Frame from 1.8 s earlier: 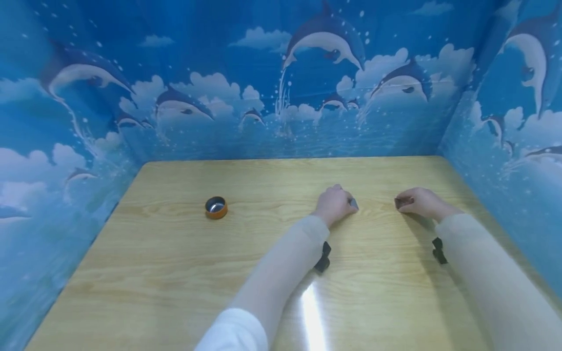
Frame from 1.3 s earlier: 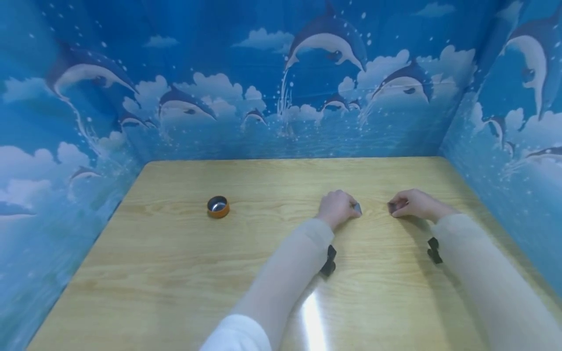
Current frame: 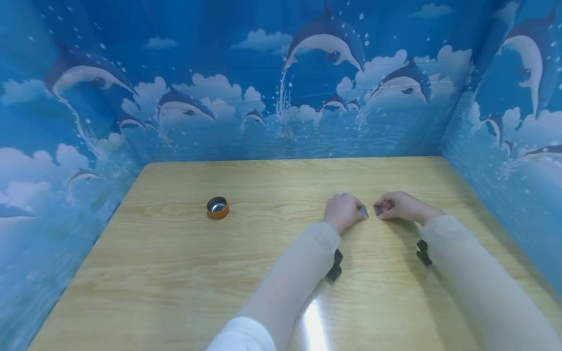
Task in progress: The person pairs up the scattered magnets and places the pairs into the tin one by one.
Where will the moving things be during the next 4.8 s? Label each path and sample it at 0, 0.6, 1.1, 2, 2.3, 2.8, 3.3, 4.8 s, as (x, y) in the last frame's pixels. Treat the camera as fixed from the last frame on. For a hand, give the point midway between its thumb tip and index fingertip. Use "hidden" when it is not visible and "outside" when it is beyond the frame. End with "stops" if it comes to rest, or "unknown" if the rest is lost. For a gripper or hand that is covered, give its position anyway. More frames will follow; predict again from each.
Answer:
left hand: (366, 212) (368, 214) (359, 211) (290, 221) (270, 222) (246, 223) (213, 220) (215, 205)

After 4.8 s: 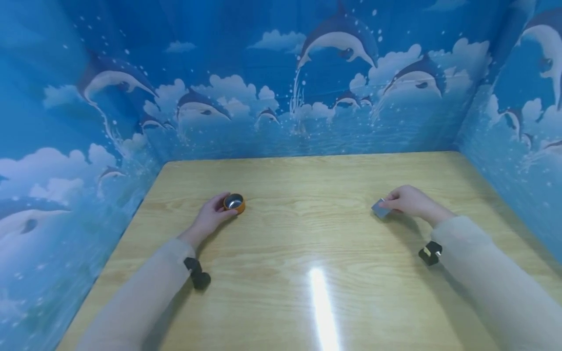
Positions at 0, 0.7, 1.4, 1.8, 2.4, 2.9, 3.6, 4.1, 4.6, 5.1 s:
small gray square magnet: (379, 210) (351, 203) (328, 202) (316, 201) (305, 202) (296, 203) (280, 202) (266, 199) (254, 197) (242, 197)
small gray square magnet: (385, 208) (356, 201) (333, 200) (322, 199) (311, 200) (301, 201) (284, 200) (272, 197) (258, 195) (247, 195)
right hand: (385, 208) (355, 199) (332, 198) (320, 198) (309, 199) (299, 200) (282, 199) (270, 197) (257, 195) (246, 195)

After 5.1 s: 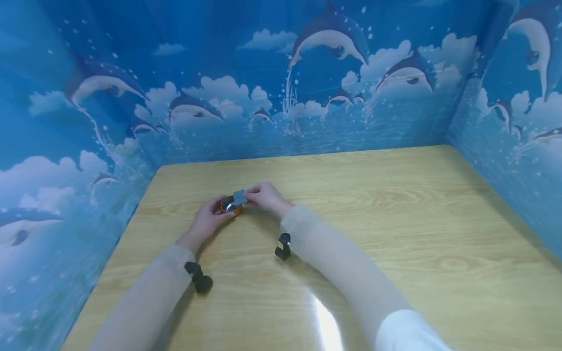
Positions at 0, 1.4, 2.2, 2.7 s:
right hand: (242, 196) (239, 204) (264, 201) (312, 204)

